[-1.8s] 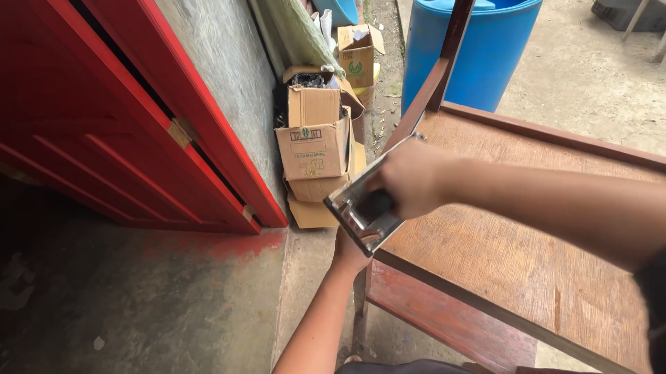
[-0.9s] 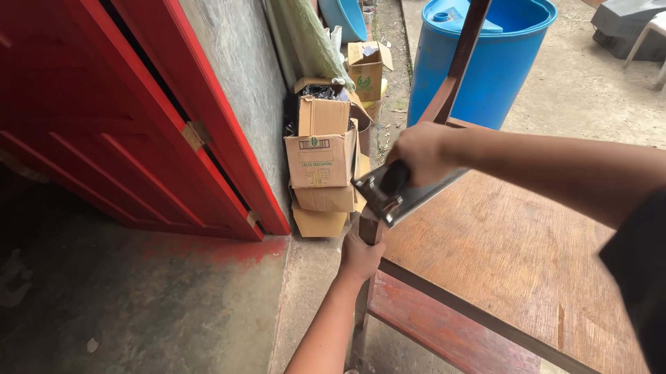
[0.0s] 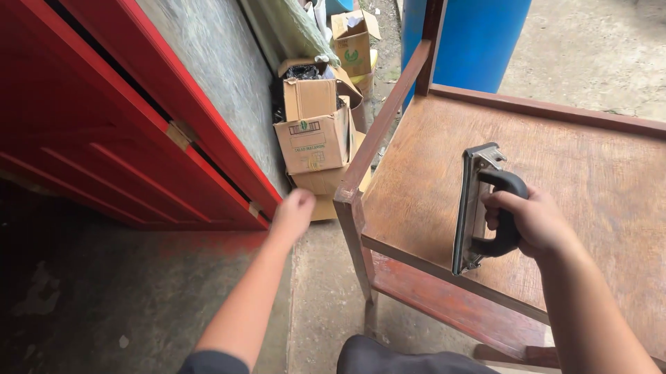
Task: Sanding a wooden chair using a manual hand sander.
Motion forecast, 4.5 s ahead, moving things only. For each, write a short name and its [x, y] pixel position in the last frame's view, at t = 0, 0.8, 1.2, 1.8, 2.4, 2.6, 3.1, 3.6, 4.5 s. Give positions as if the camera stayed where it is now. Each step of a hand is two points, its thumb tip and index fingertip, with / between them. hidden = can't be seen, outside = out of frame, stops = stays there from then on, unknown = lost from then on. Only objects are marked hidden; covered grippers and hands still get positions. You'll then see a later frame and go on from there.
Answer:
metal hand sander with black handle: [483, 210] [449, 142] [399, 209] [403, 191] [422, 187] [381, 225] [346, 258] [360, 229] [356, 236]
left hand: [312, 201]/[306, 202] [307, 100]/[306, 102] [280, 118]/[278, 121] [284, 112]/[283, 115] [282, 135]/[281, 136] [292, 146]/[297, 150] [306, 177]/[315, 184] [348, 169]/[348, 171] [342, 166]/[356, 170]
right hand: [492, 195]/[490, 195] [382, 159]/[412, 155] [352, 187]/[376, 176] [352, 179]/[387, 175] [399, 158]/[411, 165] [390, 218]/[387, 214] [364, 238]/[366, 245] [383, 202]/[374, 227] [379, 203]/[372, 223]

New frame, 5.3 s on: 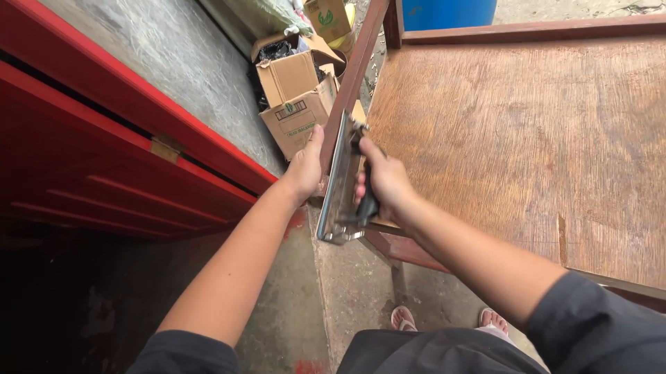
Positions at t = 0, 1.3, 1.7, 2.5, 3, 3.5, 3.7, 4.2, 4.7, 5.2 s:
metal hand sander with black handle: [346, 181] [343, 204] [348, 225] [331, 224] [341, 232] [336, 230] [323, 236] [352, 224] [326, 229] [345, 221]
left hand: [316, 128]/[351, 147] [315, 131]/[345, 137] [310, 131]/[341, 128] [310, 128]/[341, 126] [308, 127]/[339, 125] [305, 125]/[339, 124] [306, 125]/[337, 126] [303, 123]/[334, 127] [303, 122]/[341, 125] [299, 127]/[336, 130]
right hand: [362, 148]/[359, 170] [357, 174]/[355, 192] [363, 184]/[362, 206] [363, 186]/[358, 208] [363, 192]/[358, 214] [358, 187]/[353, 210] [356, 189]/[350, 212] [365, 186]/[357, 207] [360, 182]/[353, 201] [363, 181]/[358, 203]

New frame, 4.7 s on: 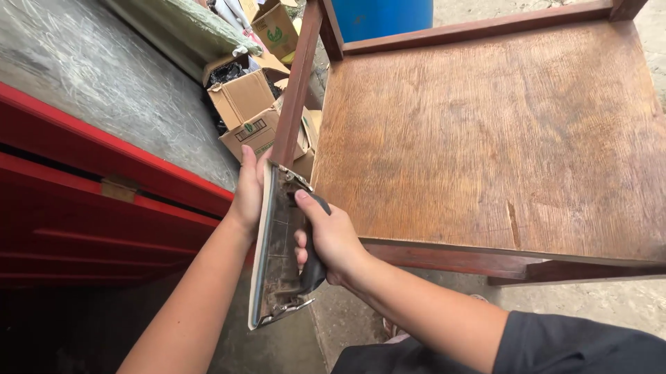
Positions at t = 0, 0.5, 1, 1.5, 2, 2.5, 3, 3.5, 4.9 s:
metal hand sander with black handle: [283, 245] [301, 234] [287, 235] [301, 237] [306, 241] [289, 235] [437, 101] [347, 184] [307, 195]
left hand: [243, 142]/[288, 138] [240, 148]/[284, 144] [240, 144]/[285, 141] [243, 146]/[287, 139] [242, 146]/[285, 140] [247, 146]/[294, 138] [247, 146]/[273, 144] [248, 145]/[278, 145] [247, 153]/[291, 147]
right hand: [310, 193]/[307, 212] [313, 192]/[312, 213] [309, 190]/[307, 213] [318, 190]/[317, 213] [316, 197]/[316, 217] [313, 192]/[315, 217] [463, 65]/[453, 93] [364, 178]/[365, 178] [323, 203]/[325, 191]

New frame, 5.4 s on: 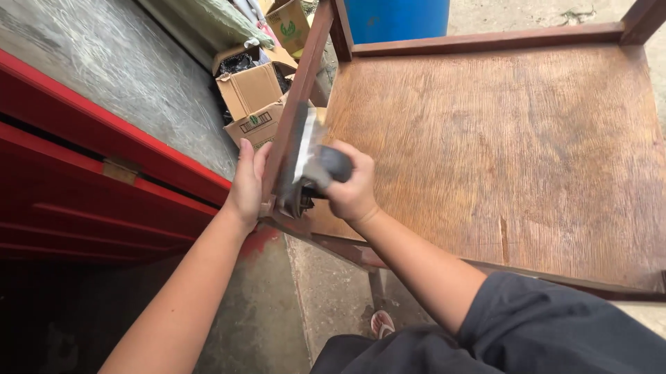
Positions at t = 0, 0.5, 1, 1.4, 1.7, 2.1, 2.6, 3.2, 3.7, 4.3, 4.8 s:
metal hand sander with black handle: [307, 166] [301, 176] [290, 174] [287, 181] [293, 182] [295, 203] [279, 195] [288, 203] [297, 185] [302, 185] [294, 202]
left hand: [243, 136]/[287, 138] [239, 137]/[283, 138] [239, 141]/[285, 142] [237, 138]/[288, 147] [234, 141]/[285, 144] [236, 139]/[286, 143] [236, 142]/[281, 155] [237, 137]/[286, 139] stops
right hand: [312, 179]/[315, 167] [317, 189]/[318, 178] [302, 187]/[307, 177] [299, 199]/[300, 186] [297, 203]/[302, 189] [306, 203]/[303, 187] [296, 209]/[300, 199] [299, 211]/[301, 198] [305, 198]/[311, 190] [309, 190]/[317, 181] [305, 204]/[305, 190]

